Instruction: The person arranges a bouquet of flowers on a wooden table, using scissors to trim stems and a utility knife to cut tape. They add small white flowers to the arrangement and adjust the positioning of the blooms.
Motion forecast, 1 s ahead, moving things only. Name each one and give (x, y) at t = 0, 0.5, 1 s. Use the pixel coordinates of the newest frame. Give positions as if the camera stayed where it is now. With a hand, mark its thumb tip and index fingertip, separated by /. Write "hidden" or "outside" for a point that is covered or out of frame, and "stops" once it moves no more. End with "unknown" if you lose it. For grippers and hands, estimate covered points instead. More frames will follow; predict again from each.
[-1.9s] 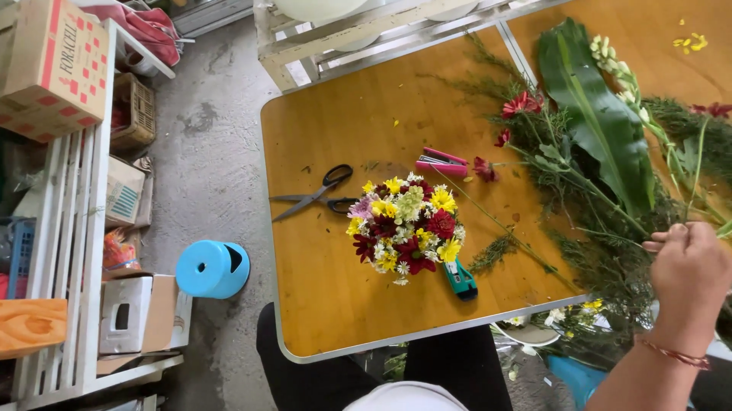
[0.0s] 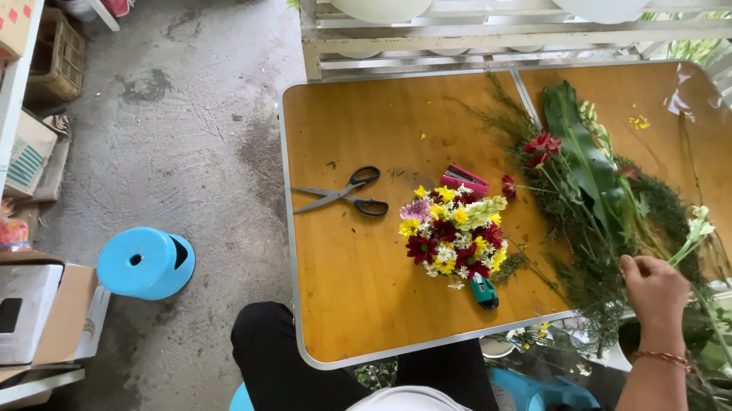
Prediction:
single red flower on a green stem: (628, 183) (574, 211) (586, 239)
right hand: (623, 259)/(624, 268) (620, 269)/(623, 266) (637, 271)/(637, 269)

